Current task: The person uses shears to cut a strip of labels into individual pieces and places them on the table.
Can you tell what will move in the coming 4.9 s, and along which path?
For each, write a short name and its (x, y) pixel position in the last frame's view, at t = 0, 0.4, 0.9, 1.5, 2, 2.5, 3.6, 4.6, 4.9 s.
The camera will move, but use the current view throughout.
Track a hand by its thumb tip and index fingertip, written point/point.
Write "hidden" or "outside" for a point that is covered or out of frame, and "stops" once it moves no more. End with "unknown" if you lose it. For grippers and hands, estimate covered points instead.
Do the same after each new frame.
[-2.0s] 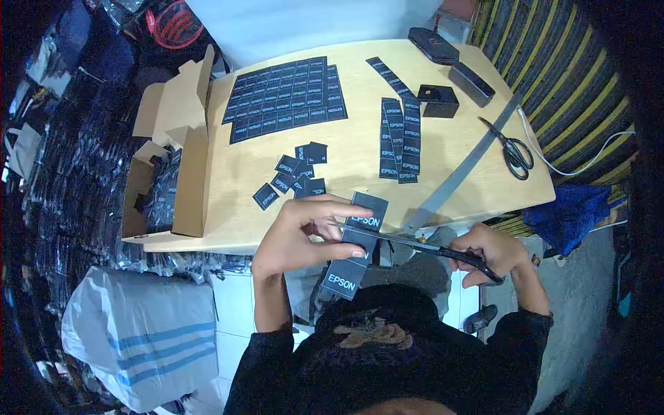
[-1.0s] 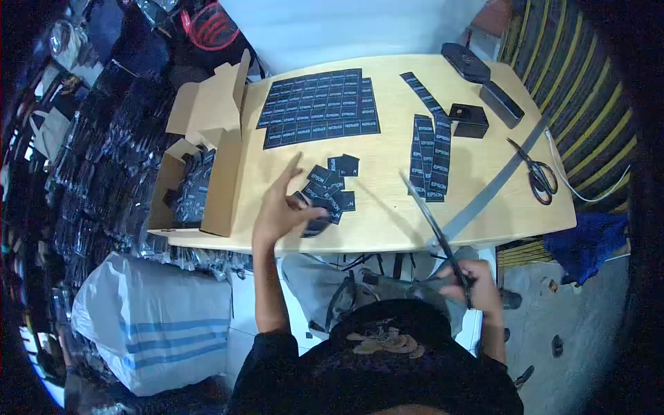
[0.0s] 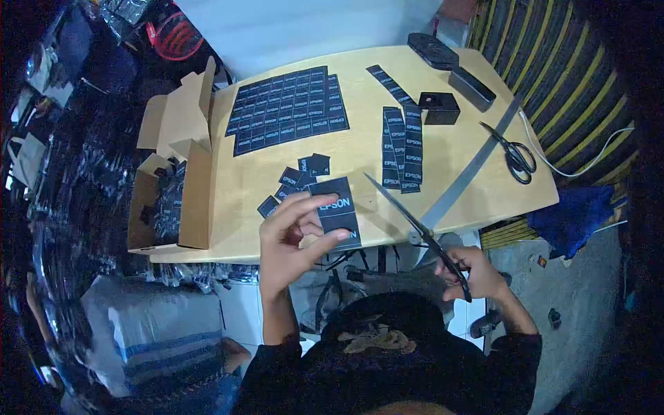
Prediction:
large black shears: (425, 232) (438, 257) (438, 262) (438, 261) (439, 261) (438, 262) (447, 234) (431, 179) (426, 186)
short black Epson label strip: (336, 214) (374, 235) (394, 237) (401, 238) (400, 238) (396, 242) hidden hidden hidden
long black Epson label strip: (413, 146) (413, 146) (413, 146) (413, 146) (413, 146) (413, 146) (413, 146) (403, 224) (395, 239)
left hand: (342, 233)/(331, 196) (369, 256)/(378, 214) (388, 259)/(402, 221) (395, 261)/(408, 224) (393, 261)/(409, 224) (389, 262)/(406, 226) (401, 169)/(389, 138) (399, 262)/(403, 246) (386, 231)/(393, 205)
right hand: (440, 303)/(441, 273) (464, 318)/(457, 282) (468, 317)/(462, 282) (469, 315)/(462, 285) (466, 311)/(465, 285) (462, 306)/(468, 288) (445, 292)/(456, 283) (419, 228)/(420, 234) (409, 240)/(414, 245)

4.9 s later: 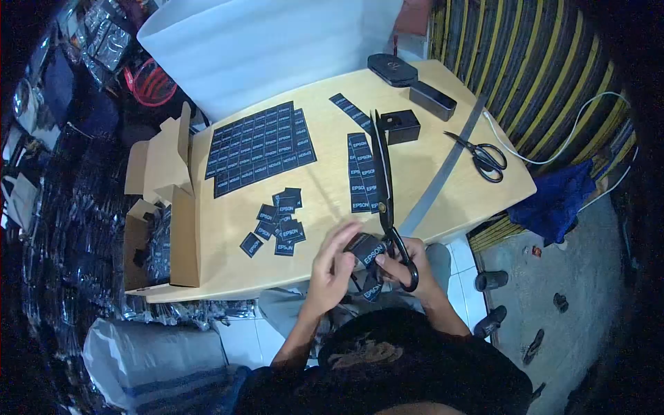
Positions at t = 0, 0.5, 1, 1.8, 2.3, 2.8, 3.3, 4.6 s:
large black shears: (386, 205) (386, 228) (418, 264) (389, 216) (380, 202) (378, 207) (383, 201) (399, 204)
long black Epson label strip: (370, 259) (351, 262) (326, 242) (343, 244) (345, 246) (343, 249) (356, 269) (346, 259)
left hand: (352, 253)/(356, 228) (345, 243)/(341, 225) (334, 263)/(333, 220) (353, 244)/(338, 206) (344, 248)/(309, 203) (341, 243)/(311, 206) (338, 285)/(353, 230) (353, 255)/(356, 244)
right hand: (376, 258)/(383, 263) (382, 289)/(380, 274) (453, 317)/(443, 283) (371, 274)/(377, 241) (357, 254)/(363, 237) (354, 257)/(362, 241) (364, 273)/(366, 250) (362, 269)/(366, 247)

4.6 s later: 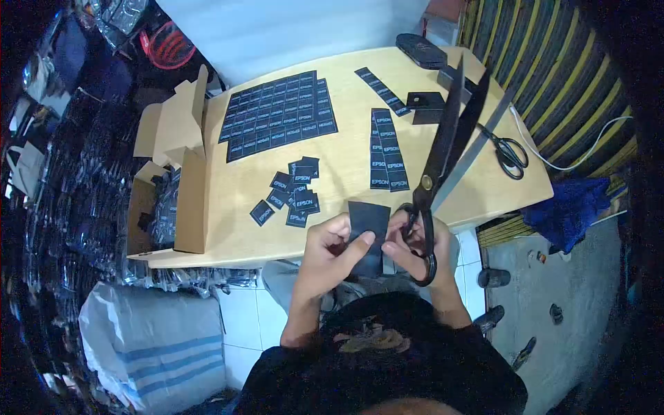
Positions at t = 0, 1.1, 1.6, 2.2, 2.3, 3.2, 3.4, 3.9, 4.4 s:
large black shears: (426, 185) (373, 235) (371, 233) (372, 229) (372, 229) (409, 201) (408, 199) (391, 169) (398, 150)
long black Epson label strip: (367, 237) (339, 198) (341, 198) (345, 194) (345, 194) (333, 208) (314, 219) (349, 206) (355, 216)
left hand: (374, 232)/(377, 222) (345, 192)/(338, 201) (348, 197)/(338, 209) (351, 197)/(340, 216) (352, 196)/(342, 214) (343, 216)/(330, 213) (352, 223)/(348, 205) (362, 225)/(341, 174) (358, 231)/(333, 187)
right hand: (381, 249)/(388, 226) (364, 309)/(367, 274) (362, 303)/(363, 271) (361, 293)/(368, 271) (360, 291)/(370, 274) (395, 274)/(390, 254) (391, 273)/(387, 251) (360, 250)/(372, 221) (362, 216)/(375, 197)

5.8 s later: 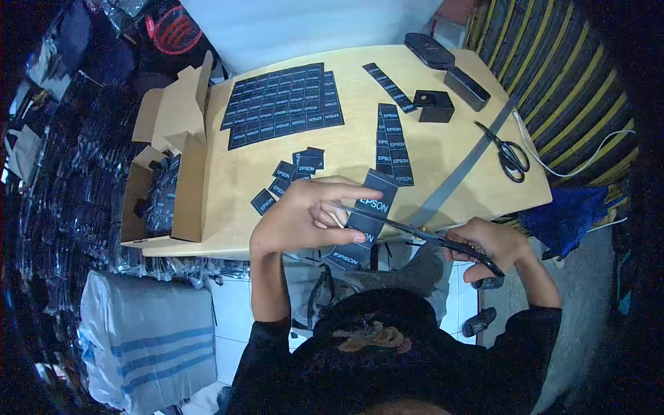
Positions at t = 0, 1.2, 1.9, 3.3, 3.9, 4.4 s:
large black shears: (423, 234) (417, 227) (375, 189) (411, 240) (409, 236) (415, 226)
long black Epson label strip: (365, 220) (365, 215) (335, 212) (352, 234) (350, 234) (297, 219)
left hand: (358, 241)/(373, 195) (358, 236)/(374, 188) (334, 210)/(301, 143) (350, 254)/(366, 206) (351, 248)/(367, 204) (299, 203)/(283, 148)
right hand: (460, 287)/(456, 260) (452, 271)/(460, 257) (369, 253)/(377, 232) (449, 296)/(446, 265) (442, 281)/(455, 264) (435, 279)/(446, 264)

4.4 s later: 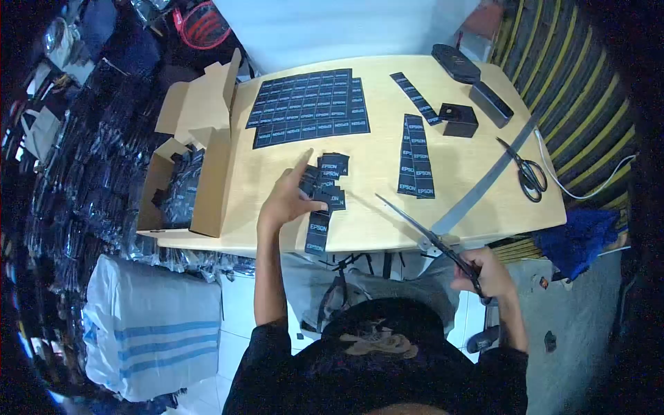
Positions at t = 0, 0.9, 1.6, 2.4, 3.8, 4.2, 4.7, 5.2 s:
large black shears: (434, 239) (347, 202) (370, 186) (420, 249) (415, 251) (412, 247) (428, 245) (399, 234)
long black Epson label strip: (319, 223) (302, 196) (372, 241) (335, 223) (349, 245) (349, 243) (331, 220) (293, 215)
left hand: (322, 207)/(310, 152) (306, 205)/(280, 162) (367, 252)/(350, 210) (343, 237)/(338, 190) (354, 265)/(365, 218) (355, 257)/(365, 213) (341, 218)/(340, 173) (300, 217)/(279, 168)
right hand: (449, 293)/(460, 279) (358, 266)/(364, 243) (368, 238)/(369, 232) (445, 306)/(445, 271) (446, 300)/(445, 275) (442, 289)/(451, 273) (452, 285)/(465, 273) (411, 281)/(423, 272)

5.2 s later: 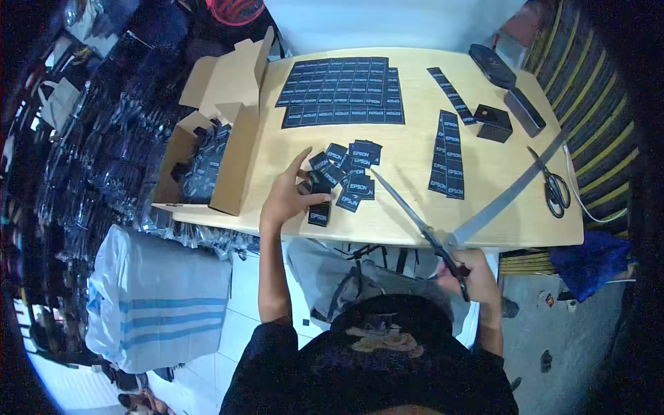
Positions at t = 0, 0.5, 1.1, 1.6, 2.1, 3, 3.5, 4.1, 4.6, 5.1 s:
large black shears: (427, 232) (361, 189) (418, 233) (450, 273) (439, 272) (440, 276) (439, 274) (459, 261) (467, 263) (476, 251)
long black Epson label strip: (320, 200) (356, 237) (378, 236) (375, 247) (381, 253) (384, 256) (380, 255) hidden hidden hidden
left hand: (328, 203)/(310, 150) (361, 234)/(321, 179) (382, 257)/(376, 221) (373, 271)/(372, 227) (378, 275)/(385, 231) (378, 280)/(390, 237) (379, 272)/(389, 233) (358, 194)/(351, 148) (319, 168)/(303, 147) (454, 192)/(453, 155)
right hand: (434, 282)/(446, 274) (367, 248)/(368, 243) (416, 308)/(421, 272) (473, 332)/(472, 294) (473, 323)/(472, 293) (474, 323)/(474, 296) (469, 313)/(479, 294) (475, 304)/(489, 295) (475, 308)/(485, 300) (470, 298)/(478, 293)

